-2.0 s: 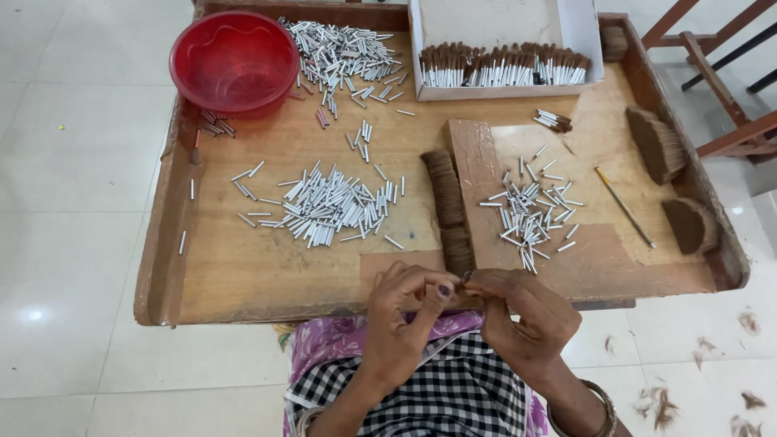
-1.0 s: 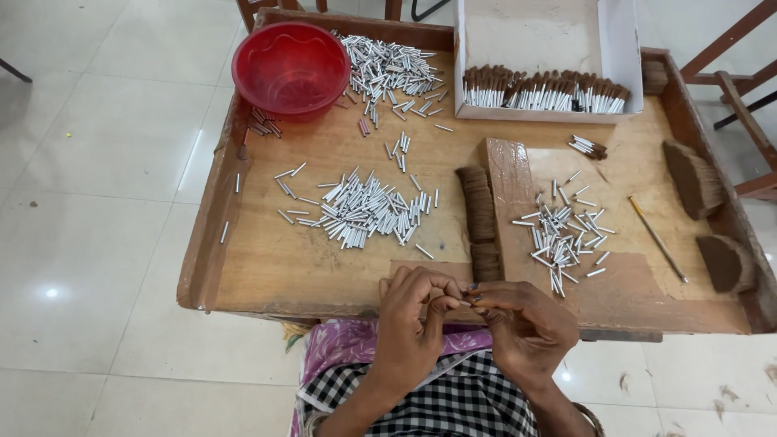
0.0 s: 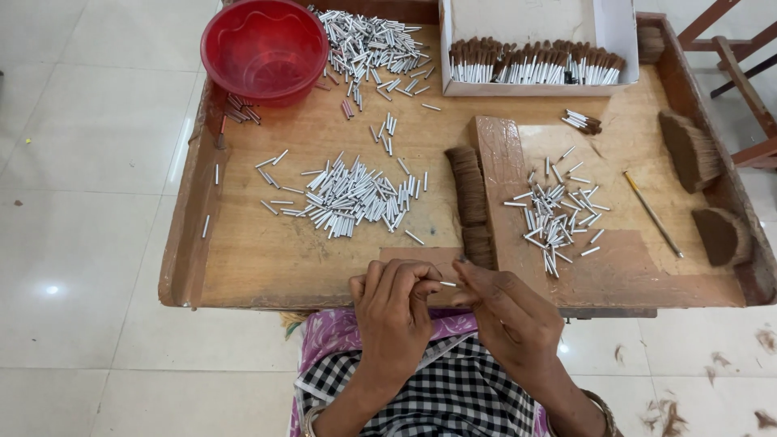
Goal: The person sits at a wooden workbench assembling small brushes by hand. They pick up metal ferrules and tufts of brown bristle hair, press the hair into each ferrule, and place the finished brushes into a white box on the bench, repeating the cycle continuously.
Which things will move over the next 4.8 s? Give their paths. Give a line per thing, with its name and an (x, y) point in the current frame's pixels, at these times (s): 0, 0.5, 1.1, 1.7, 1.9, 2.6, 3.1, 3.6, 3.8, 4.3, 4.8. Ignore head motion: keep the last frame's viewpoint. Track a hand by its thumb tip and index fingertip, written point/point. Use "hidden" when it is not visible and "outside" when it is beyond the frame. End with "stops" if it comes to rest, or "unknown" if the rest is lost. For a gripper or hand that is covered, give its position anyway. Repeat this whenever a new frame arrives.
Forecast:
small silver metal ferrule: (447, 284) (497, 286) hidden hidden hidden hidden hidden hidden hidden hidden hidden
small silver metal ferrule: (414, 237) (414, 237) (414, 237) (414, 237) (414, 237) (408, 239) (480, 300) (468, 288) (466, 288) (459, 287) (469, 298)
tuft of brown bristle hair: (460, 285) (509, 289) hidden hidden hidden hidden hidden hidden hidden hidden hidden
tuft of brown bristle hair: hidden hidden hidden (512, 281) (505, 287) (477, 284) (495, 301) (482, 289) (479, 289) (478, 294) (477, 298)
left hand: (427, 276)/(428, 277) (467, 294)/(467, 270) (479, 276)/(477, 252) (494, 278)/(491, 273) (497, 284)/(494, 282) (394, 246)/(396, 231) (479, 290)/(469, 291) (458, 279)/(455, 277) (453, 278)/(450, 279) (451, 291)/(458, 285) (454, 293)/(459, 290)
right hand: (475, 292)/(464, 264) (531, 292)/(517, 286) (488, 271)/(494, 258) (514, 290)/(526, 259) (526, 285)/(517, 275) (504, 291)/(490, 283) (505, 297)/(503, 292) (489, 294)/(489, 271) (489, 293)/(483, 275) (482, 282)/(477, 276) (488, 291)/(484, 291)

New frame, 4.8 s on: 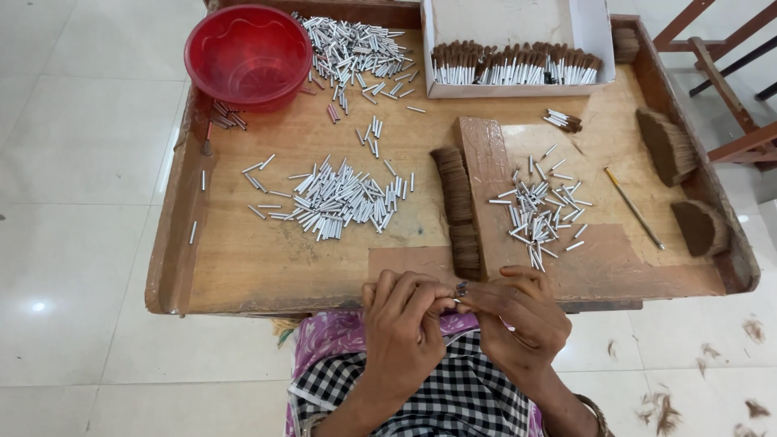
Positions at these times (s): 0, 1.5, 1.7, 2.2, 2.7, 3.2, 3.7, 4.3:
tuft of brown bristle hair: hidden hidden (475, 267) (490, 289) (470, 295) (472, 287) (468, 296) (470, 304)
left hand: (442, 297)/(446, 294) (464, 284)/(465, 255) (468, 276)/(465, 261) (475, 284)/(472, 281) (464, 297)/(461, 297) (376, 231)/(370, 225) (442, 289)/(442, 286) (439, 296)/(442, 296)
right hand: (475, 294)/(471, 294) (477, 274)/(480, 263) (481, 277)/(485, 264) (496, 290)/(512, 259) (492, 291)/(484, 286) (495, 293)/(483, 287) (473, 300)/(476, 294) (490, 302)/(483, 294)

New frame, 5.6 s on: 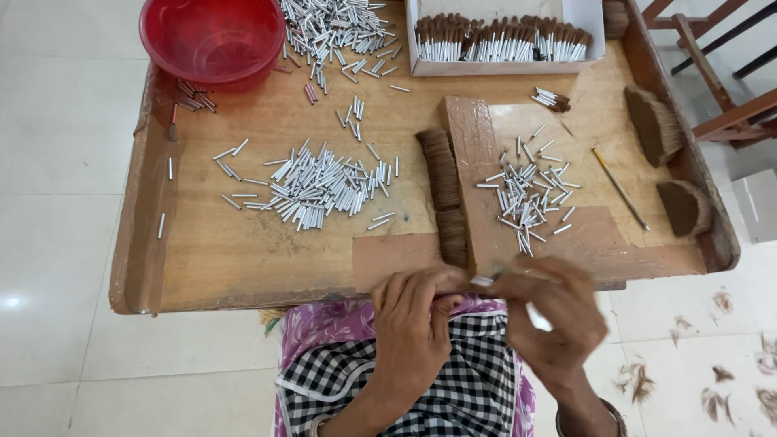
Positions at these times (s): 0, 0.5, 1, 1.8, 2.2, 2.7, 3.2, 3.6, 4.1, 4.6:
small silver metal ferrule: (379, 225) (379, 225) (379, 225) (379, 225) (378, 243) (446, 291) (435, 283) (434, 284) (452, 303) (466, 271)
tuft of brown bristle hair: hidden hidden (469, 276) (453, 289) (443, 276) (459, 292) (449, 284) (454, 293) (460, 303) hidden
left hand: (453, 297)/(453, 295) (447, 275)/(444, 244) (451, 273)/(463, 259) (446, 294)/(442, 289) (364, 244)/(363, 240) (442, 284)/(433, 285) (421, 273)/(416, 276) (425, 277)/(419, 276) (429, 299)/(435, 299) (444, 275)/(431, 230)
right hand: (510, 282)/(498, 283) (461, 262)/(462, 250) (482, 280)/(485, 276) (469, 292)/(458, 282) (475, 283)/(454, 275) (470, 282)/(464, 281) (459, 287)/(453, 265) (457, 292)/(445, 273) (483, 298)/(471, 294) (457, 256)/(460, 248)

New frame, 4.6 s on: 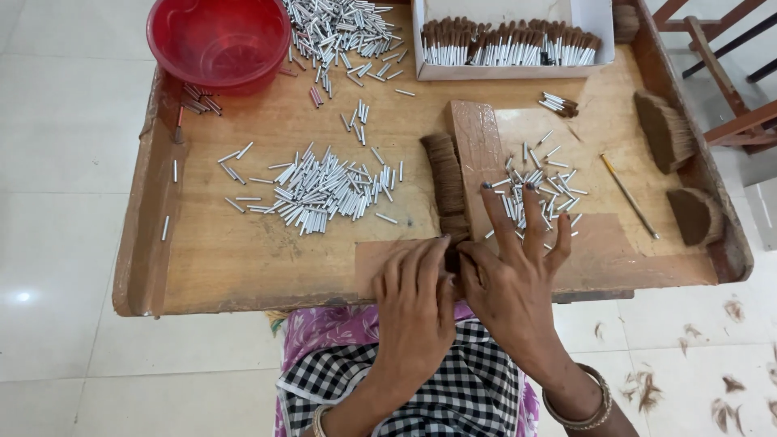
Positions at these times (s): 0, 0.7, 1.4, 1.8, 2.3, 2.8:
small silver metal ferrule: (468, 276) (490, 229) stops
small silver metal ferrule: (386, 218) (386, 218) (386, 218) (432, 250) (454, 288) (444, 282)
tuft of brown bristle hair: hidden (482, 279) (460, 284) (461, 271) (464, 289) (453, 284)
left hand: (447, 279)/(434, 234) (472, 277)/(466, 274) (452, 285)/(447, 281) (407, 250)/(408, 239) (447, 284)/(443, 286) (438, 277)/(434, 278)
right hand: (460, 260)/(463, 252) (489, 284)/(498, 263) (487, 284)/(470, 277) (480, 277)/(474, 273) (487, 282)/(476, 278) (473, 292)/(462, 274)

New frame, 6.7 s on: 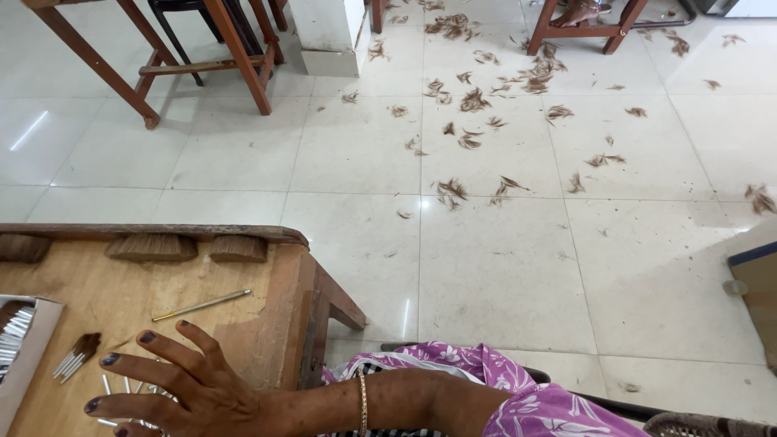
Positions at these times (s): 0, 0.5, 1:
right hand: (117, 431)/(99, 405) (307, 407)/(306, 390) (629, 386)/outside

